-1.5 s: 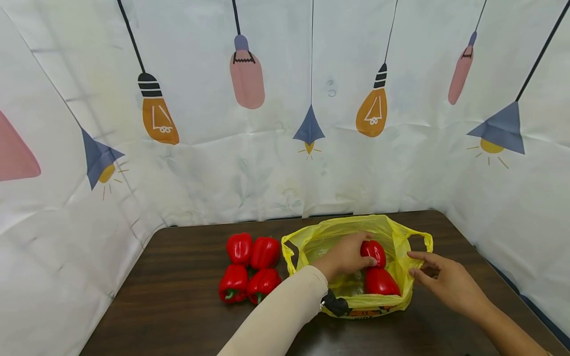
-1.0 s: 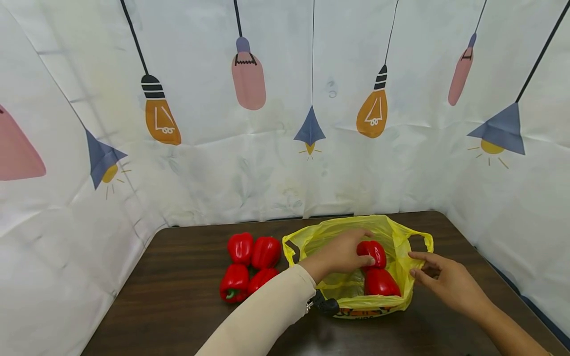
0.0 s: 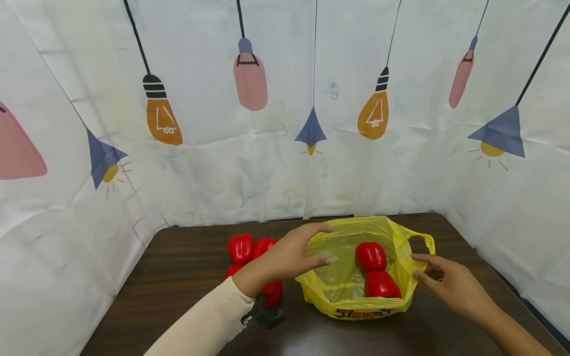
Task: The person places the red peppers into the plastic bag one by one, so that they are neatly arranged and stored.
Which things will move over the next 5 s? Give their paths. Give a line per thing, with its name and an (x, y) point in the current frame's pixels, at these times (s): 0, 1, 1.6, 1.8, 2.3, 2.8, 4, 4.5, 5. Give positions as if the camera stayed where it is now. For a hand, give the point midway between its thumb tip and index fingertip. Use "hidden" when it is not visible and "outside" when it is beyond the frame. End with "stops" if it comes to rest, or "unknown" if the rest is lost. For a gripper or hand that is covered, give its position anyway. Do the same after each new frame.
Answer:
left hand: (325, 248) (273, 255) (247, 262) (242, 265) (231, 271) (226, 277) (223, 281) stops

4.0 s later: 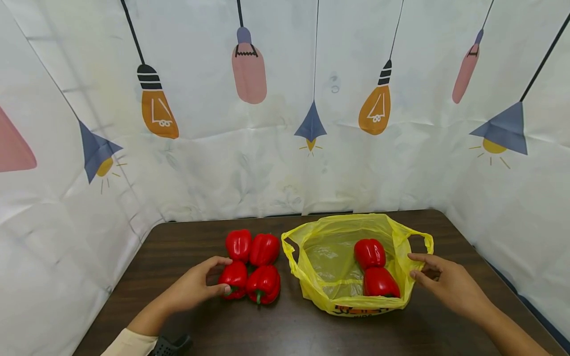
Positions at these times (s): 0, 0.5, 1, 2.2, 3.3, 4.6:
red bell pepper: (233, 281) (234, 280) (229, 283) (241, 269) (284, 269) (321, 265)
left hand: (221, 277) (220, 281) (218, 281) (229, 267) (271, 267) (310, 263)

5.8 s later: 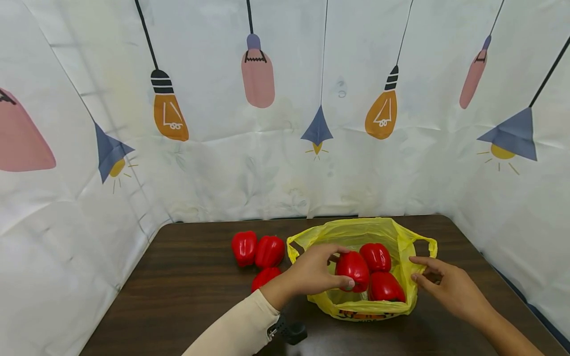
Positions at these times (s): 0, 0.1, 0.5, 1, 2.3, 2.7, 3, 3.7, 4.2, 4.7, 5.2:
red bell pepper: (353, 271) (354, 273) (356, 278) (357, 281) (354, 286) stops
left hand: (346, 271) (348, 271) (351, 278) (352, 283) (342, 271) (322, 268) (304, 264) (262, 257) (236, 252) (224, 248) (226, 248)

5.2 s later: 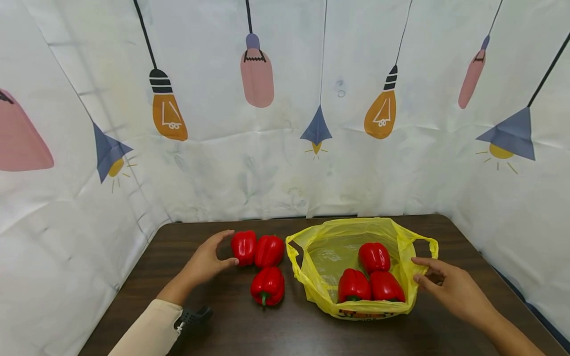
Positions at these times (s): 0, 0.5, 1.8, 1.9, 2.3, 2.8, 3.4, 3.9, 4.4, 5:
red bell pepper: (244, 248) (244, 248) (237, 243) (236, 241) (242, 236) (264, 234) (289, 236) (309, 238) (327, 242) (340, 246)
left hand: (225, 248) (232, 248) (225, 245) (224, 244) (230, 239) (252, 237) (275, 238) (298, 240) (317, 244) (331, 248)

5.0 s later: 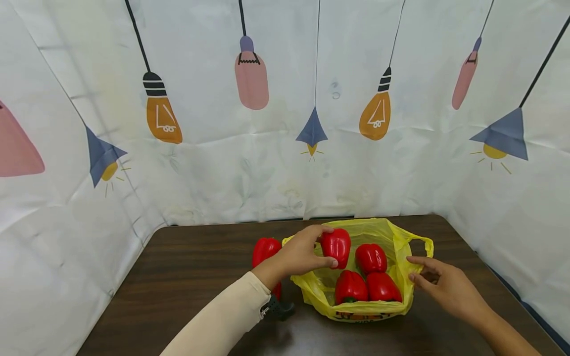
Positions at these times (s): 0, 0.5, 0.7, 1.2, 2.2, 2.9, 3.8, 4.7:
left hand: (327, 249) (336, 250) (338, 250) (339, 251) (336, 251) (300, 246) (261, 267) (250, 288)

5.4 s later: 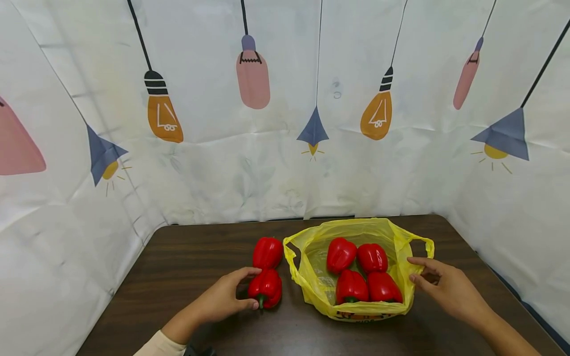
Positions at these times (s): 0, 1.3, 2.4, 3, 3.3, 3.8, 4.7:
red bell pepper: (265, 289) (266, 291) (267, 284) (273, 269) (284, 264) (302, 263) (329, 261)
left hand: (251, 292) (252, 294) (253, 287) (257, 273) (268, 267) (287, 265) (318, 265)

